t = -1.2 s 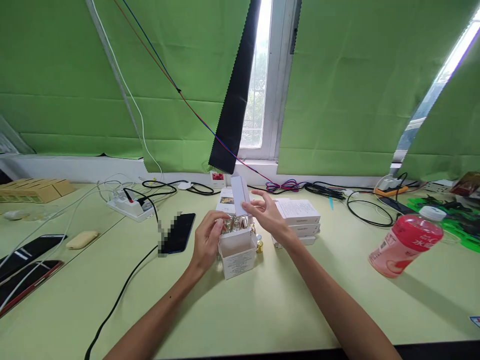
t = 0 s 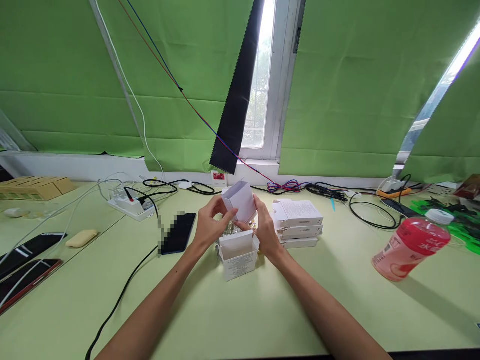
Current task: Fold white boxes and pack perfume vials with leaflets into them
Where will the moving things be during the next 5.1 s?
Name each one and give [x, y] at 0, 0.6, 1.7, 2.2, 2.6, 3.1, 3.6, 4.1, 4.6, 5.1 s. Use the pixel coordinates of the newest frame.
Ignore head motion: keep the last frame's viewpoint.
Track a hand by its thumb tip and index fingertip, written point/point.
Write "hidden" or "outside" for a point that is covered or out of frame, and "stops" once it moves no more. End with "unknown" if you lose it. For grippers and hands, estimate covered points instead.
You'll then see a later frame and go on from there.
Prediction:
left hand: [237, 208]/[232, 201] [235, 211]/[227, 192] [235, 209]/[225, 200] [231, 205]/[223, 189] [232, 206]/[230, 192] [232, 206]/[231, 195] stops
right hand: [240, 220]/[252, 192] [240, 224]/[254, 194] [242, 224]/[252, 196] [247, 222]/[255, 198] [248, 221]/[254, 198] [249, 222]/[254, 198] [247, 223]/[252, 201] [244, 224]/[251, 202] stops

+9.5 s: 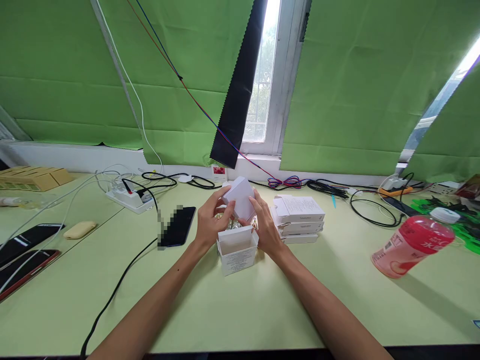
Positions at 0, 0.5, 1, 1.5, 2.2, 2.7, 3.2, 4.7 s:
left hand: [234, 202]/[230, 188] [234, 201]/[230, 188] [233, 200]/[229, 187] [234, 199]/[230, 186] [231, 196]/[229, 187] [231, 197]/[229, 188] [231, 197]/[230, 189] [227, 198]/[217, 190]
right hand: [241, 220]/[248, 196] [242, 220]/[248, 195] [241, 221]/[249, 195] [244, 218]/[252, 194] [243, 219]/[251, 195] [243, 219]/[251, 195] [243, 219]/[250, 196] [245, 216]/[240, 181]

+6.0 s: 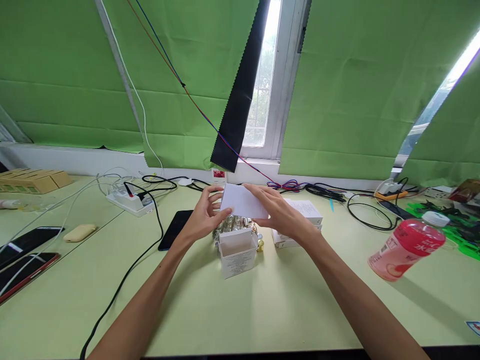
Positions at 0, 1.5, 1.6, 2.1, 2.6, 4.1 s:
plain white folding card insert: [243, 201] [246, 201] [246, 201] [246, 198] [239, 186] [245, 193]
left hand: [234, 209]/[224, 192] [238, 216]/[230, 182] [238, 217]/[231, 184] [237, 214]/[226, 182] [233, 206]/[214, 177] [234, 211]/[235, 196]
right hand: [253, 218]/[240, 185] [261, 214]/[243, 183] [262, 213]/[243, 183] [261, 211]/[248, 180] [251, 194]/[252, 206] [248, 187]/[246, 190]

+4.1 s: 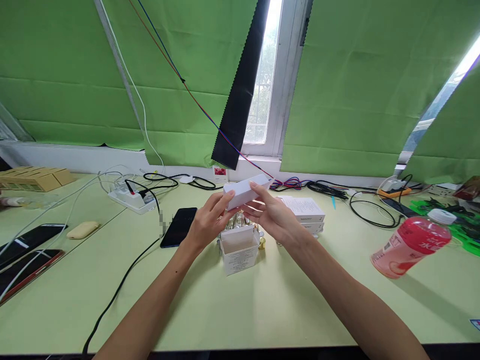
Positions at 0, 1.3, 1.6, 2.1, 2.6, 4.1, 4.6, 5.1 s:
white printed outer box: [240, 251] [240, 251] [240, 251] [240, 251] [240, 251] [250, 255] stops
plain white folding card insert: [246, 190] [252, 189] [252, 190] [252, 189] [259, 186] [266, 216] [263, 221] [258, 222]
left hand: [235, 209]/[236, 193] [230, 206]/[233, 202] [229, 205]/[233, 203] [228, 206]/[232, 203] [235, 213]/[233, 217] [249, 216]/[247, 217] stops
right hand: [250, 183]/[248, 187] [258, 182]/[255, 186] [256, 183]/[254, 187] [256, 182]/[254, 187] [263, 182]/[264, 185] [266, 211]/[268, 204] [258, 225]/[269, 207] [251, 229]/[266, 208]

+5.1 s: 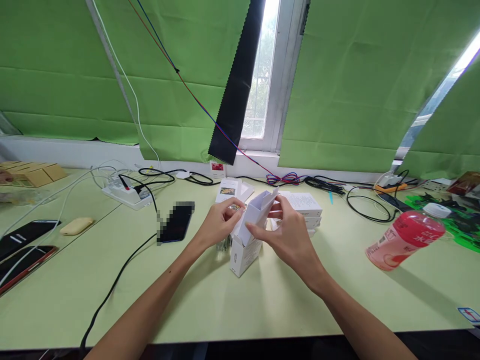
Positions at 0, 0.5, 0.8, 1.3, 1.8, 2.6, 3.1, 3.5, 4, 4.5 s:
white printed outer box: [245, 253] [246, 253] [248, 253] [250, 253] [252, 254] [258, 251] [262, 249] stops
plain white folding card insert: [254, 217] [255, 216] [256, 217] [258, 218] [259, 219] [261, 221] [265, 223] stops
left hand: [244, 214]/[244, 212] [243, 214]/[243, 213] [242, 214]/[243, 213] [245, 213]/[245, 213] [252, 215]/[250, 211] [255, 212]/[250, 227] [263, 221]/[249, 227] stops
right hand: [246, 224]/[263, 202] [246, 224]/[264, 204] [247, 226]/[266, 204] [248, 230]/[266, 206] [250, 236]/[264, 213] [256, 240]/[263, 211] [262, 245]/[263, 215] [259, 241]/[264, 214] [259, 236]/[268, 207] [261, 239]/[269, 206]

